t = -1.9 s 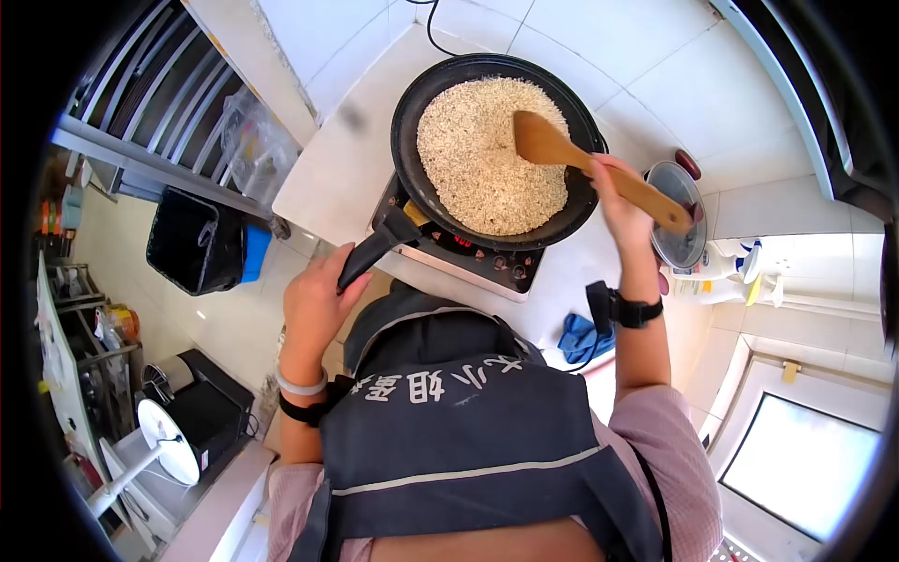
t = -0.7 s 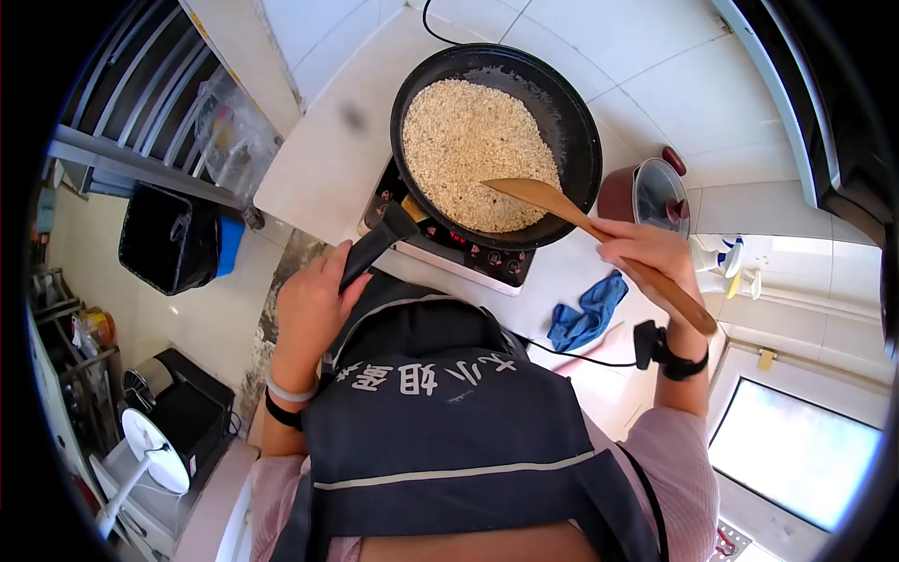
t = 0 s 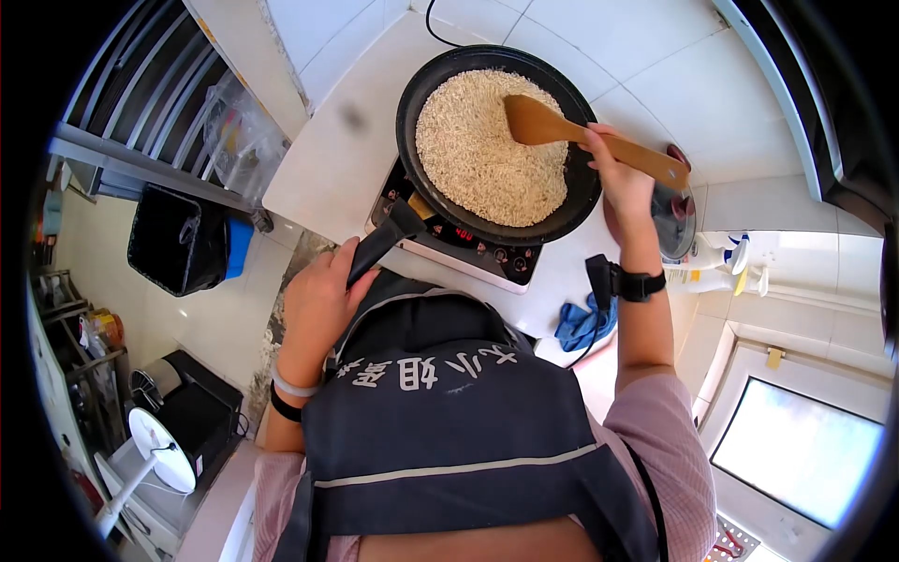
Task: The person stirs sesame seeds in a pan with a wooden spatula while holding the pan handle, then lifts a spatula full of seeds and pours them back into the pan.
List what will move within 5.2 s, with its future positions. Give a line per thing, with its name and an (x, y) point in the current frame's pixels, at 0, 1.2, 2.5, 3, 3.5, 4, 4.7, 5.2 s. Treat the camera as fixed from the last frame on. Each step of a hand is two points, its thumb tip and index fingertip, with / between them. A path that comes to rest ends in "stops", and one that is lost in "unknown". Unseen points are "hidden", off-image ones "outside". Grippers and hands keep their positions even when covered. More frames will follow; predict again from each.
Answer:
wooden spatula: (587, 138) (580, 181) (566, 232) (555, 163) (581, 126) (614, 232) (601, 137) (618, 147)
pile of sesame seeds: (490, 149) (498, 150) (500, 147) (498, 147) (504, 151) (508, 153) (503, 144) (496, 143)
right hand: (584, 130)/(583, 125) (578, 188)/(575, 178) (571, 249)/(568, 236) (543, 157)/(544, 149) (572, 126)/(570, 116) (623, 250)/(618, 236) (591, 127)/(591, 121) (621, 132)/(618, 129)

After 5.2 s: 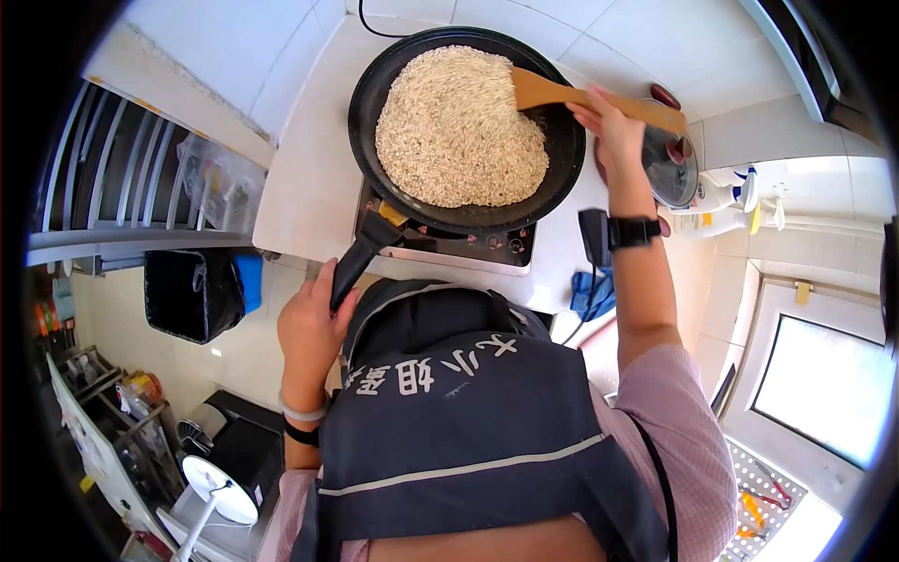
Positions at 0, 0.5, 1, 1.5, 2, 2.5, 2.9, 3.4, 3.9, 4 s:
wooden spatula: (590, 101) (524, 171) (522, 176) (625, 139) (520, 199) (574, 150) (617, 164) (496, 129) (551, 251) (519, 251)
pile of sesame seeds: (459, 128) (456, 147) (473, 145) (486, 138) (468, 140) (446, 140) (454, 140) (440, 139) (425, 135) (426, 134)
left hand: (353, 287)/(333, 256) (354, 289)/(334, 257) (357, 289)/(335, 259) (350, 286)/(329, 256) (316, 263)/(301, 228) (309, 255)/(298, 220) stops
right hand: (588, 84)/(586, 82) (530, 173)/(519, 160) (513, 176)/(508, 169) (621, 130)/(621, 123) (517, 201)/(512, 186) (571, 148)/(575, 136) (621, 148)/(621, 148) (508, 140)/(505, 130) (565, 274)/(551, 260) (529, 265)/(514, 252)

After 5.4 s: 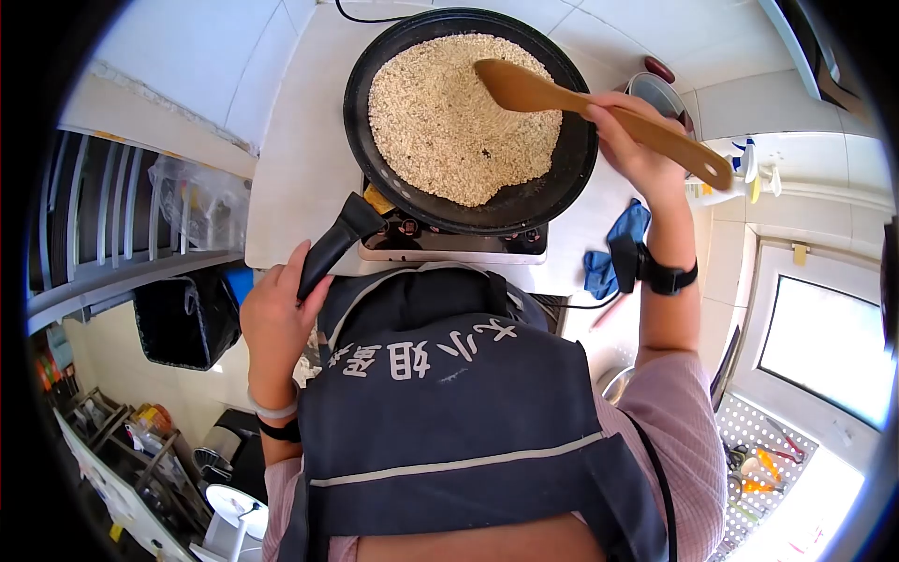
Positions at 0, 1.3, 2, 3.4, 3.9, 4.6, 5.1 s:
wooden spatula: (597, 108) (594, 220) (601, 110) (610, 245) (560, 110) (566, 90) (612, 73)
right hand: (591, 106)/(591, 97) (608, 263)/(603, 243) (595, 95)/(594, 89) (622, 285)/(617, 267) (552, 110)/(551, 103) (561, 84)/(557, 76) (621, 67)/(616, 63)

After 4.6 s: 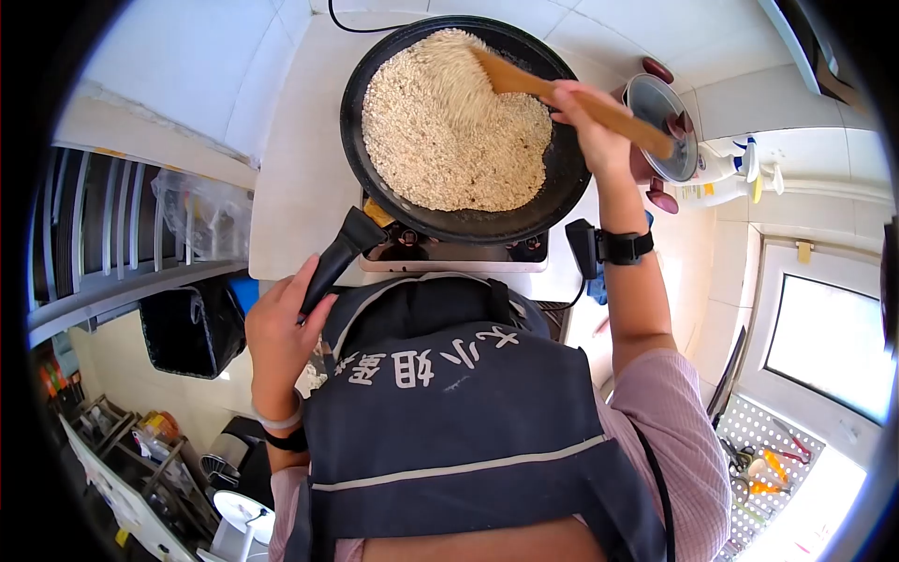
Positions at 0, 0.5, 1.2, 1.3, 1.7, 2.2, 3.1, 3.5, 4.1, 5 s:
wooden spatula: (562, 96) (608, 77) (562, 186) (597, 193) (518, 197) (615, 87) (597, 245) (559, 114) (613, 110) (586, 269)
pile of sesame seeds: (455, 125) (453, 140) (447, 147) (449, 151) (454, 152) (464, 136) (459, 144) (459, 138) (460, 131) (449, 144)
right hand: (557, 90)/(553, 82) (616, 71)/(611, 66) (580, 211)/(573, 198) (613, 219)/(602, 201) (494, 198)/(486, 188) (603, 74)/(600, 65) (607, 265)/(596, 246) (555, 116)/(550, 101) (613, 90)/(608, 92) (596, 293)/(586, 276)

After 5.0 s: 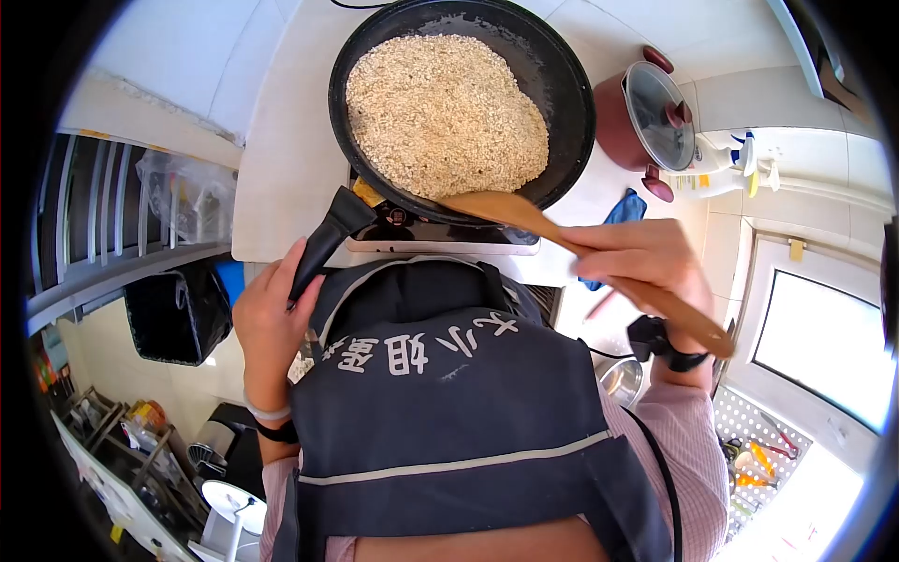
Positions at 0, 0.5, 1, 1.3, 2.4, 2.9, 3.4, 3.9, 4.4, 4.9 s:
wooden spatula: (587, 253) (513, 98) (637, 234) (568, 192) (589, 96) (522, 165) (524, 229) (592, 107) (538, 156) (581, 219)
pile of sesame seeds: (445, 117) (450, 102) (456, 101) (457, 99) (451, 100) (443, 107) (446, 110) (455, 107) (464, 109) (463, 110)
right hand: (596, 278)/(587, 260) (502, 97)/(498, 83) (645, 259)/(634, 237) (580, 207)/(562, 188) (590, 77)/(585, 76) (537, 188)/(528, 173) (524, 237)/(509, 219) (583, 95)/(582, 88) (546, 164)/(536, 150) (581, 222)/(568, 210)

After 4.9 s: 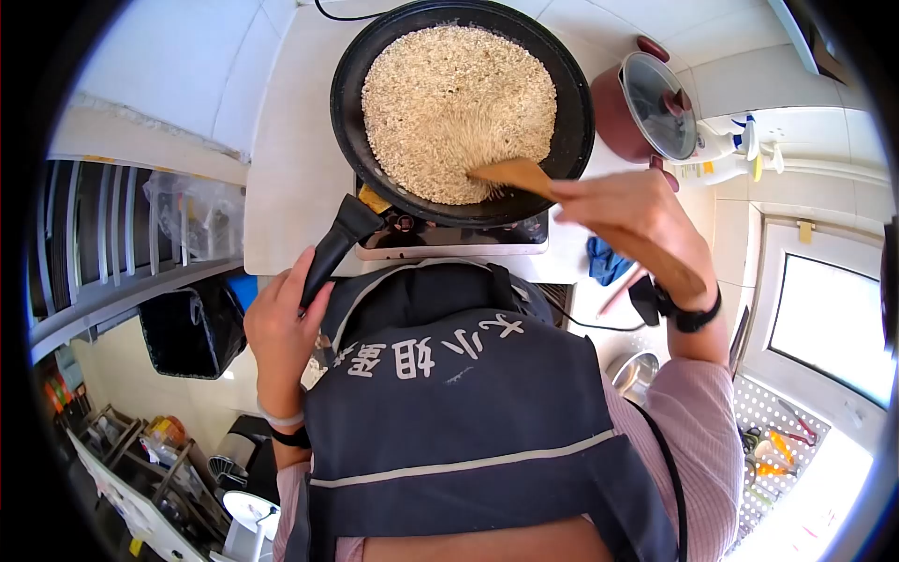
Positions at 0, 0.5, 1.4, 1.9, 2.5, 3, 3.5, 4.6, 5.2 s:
wooden spatula: (583, 214) (645, 126) (554, 181) (513, 163) (662, 149) (560, 93) (617, 77) (618, 145) (536, 112)
pile of sesame seeds: (458, 114) (454, 106) (446, 114) (451, 115) (458, 113) (450, 109) (445, 115) (434, 128) (444, 116)
right hand: (583, 217)/(569, 206) (647, 114)/(642, 108) (576, 206)/(567, 192) (498, 172)/(489, 159) (670, 138)/(669, 129) (544, 83)/(540, 73) (626, 77)/(622, 71) (655, 166)/(640, 164) (532, 116)/(527, 108)

